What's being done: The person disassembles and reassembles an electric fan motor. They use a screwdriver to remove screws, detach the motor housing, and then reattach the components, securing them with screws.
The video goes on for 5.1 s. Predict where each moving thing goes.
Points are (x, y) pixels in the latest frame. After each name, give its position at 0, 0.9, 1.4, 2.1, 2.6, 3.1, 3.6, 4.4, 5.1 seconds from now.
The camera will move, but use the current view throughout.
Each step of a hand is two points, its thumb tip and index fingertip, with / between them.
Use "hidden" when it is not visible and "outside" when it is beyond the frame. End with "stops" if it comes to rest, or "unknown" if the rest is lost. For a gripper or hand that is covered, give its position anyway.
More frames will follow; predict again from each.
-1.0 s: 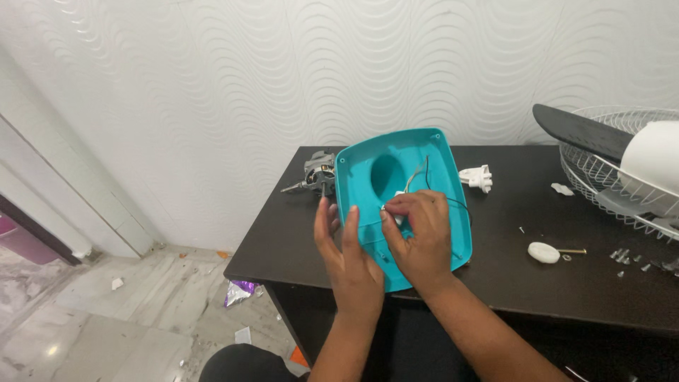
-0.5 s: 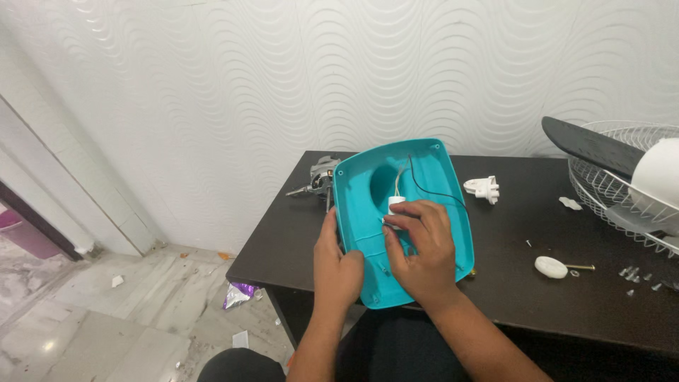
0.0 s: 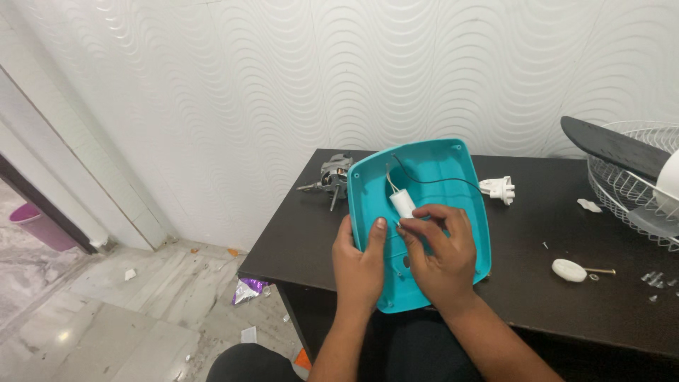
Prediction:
teal plastic fan base: (418, 221) (359, 179) (325, 197) (322, 211) (320, 214) (317, 212) (322, 211) (329, 215) (327, 227)
yellow screwdriver: hidden (442, 245) (442, 245) (442, 245) (442, 245) (410, 224) (313, 208) (350, 226) (337, 241)
small silver screw: (399, 224) (356, 221) (330, 219) (331, 224) hidden hidden hidden hidden hidden
left hand: (381, 217)/(380, 219) (353, 230)/(325, 226) (332, 232)/(306, 231) (335, 233)/(296, 230) (333, 232)/(273, 220) (328, 228)/(267, 224) (331, 227)/(280, 217) (309, 201)/(251, 189) (327, 190)/(295, 163)
right hand: (398, 229)/(404, 220) (366, 230)/(375, 229) (330, 224)/(333, 219) (338, 233)/(340, 220) (466, 242)/(488, 226) (425, 234)/(428, 228) (334, 210)/(337, 201) (338, 233)/(335, 211) (325, 249)/(327, 207)

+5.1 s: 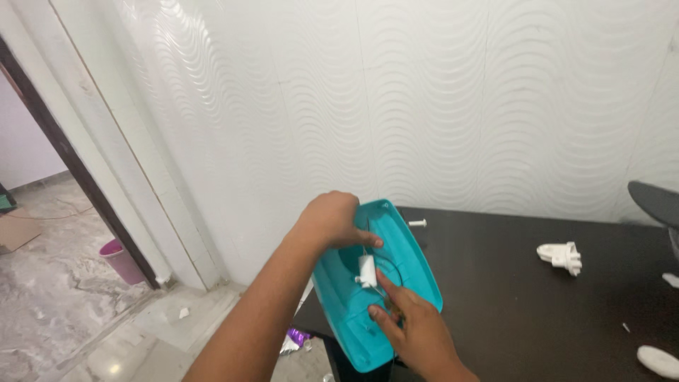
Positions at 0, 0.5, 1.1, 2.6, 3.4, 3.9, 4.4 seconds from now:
teal plastic fan base: (376, 284) (385, 285) (397, 295) (408, 282) (409, 282) (409, 279) (418, 285)
yellow screwdriver: (390, 306) (397, 304) (444, 304) (450, 352) (446, 349) (447, 340) (451, 343)
left hand: (377, 248)/(348, 220) (355, 249)/(357, 227) (362, 228)/(365, 226) (366, 300)/(344, 293) (367, 301)/(342, 295) (375, 304)/(351, 295) (382, 307)/(357, 297)
right hand: (373, 307)/(376, 264) (380, 301)/(386, 272) (448, 304)/(450, 300) (449, 364)/(453, 344) (452, 357)/(452, 340) (455, 343)/(469, 321) (471, 338)/(479, 326)

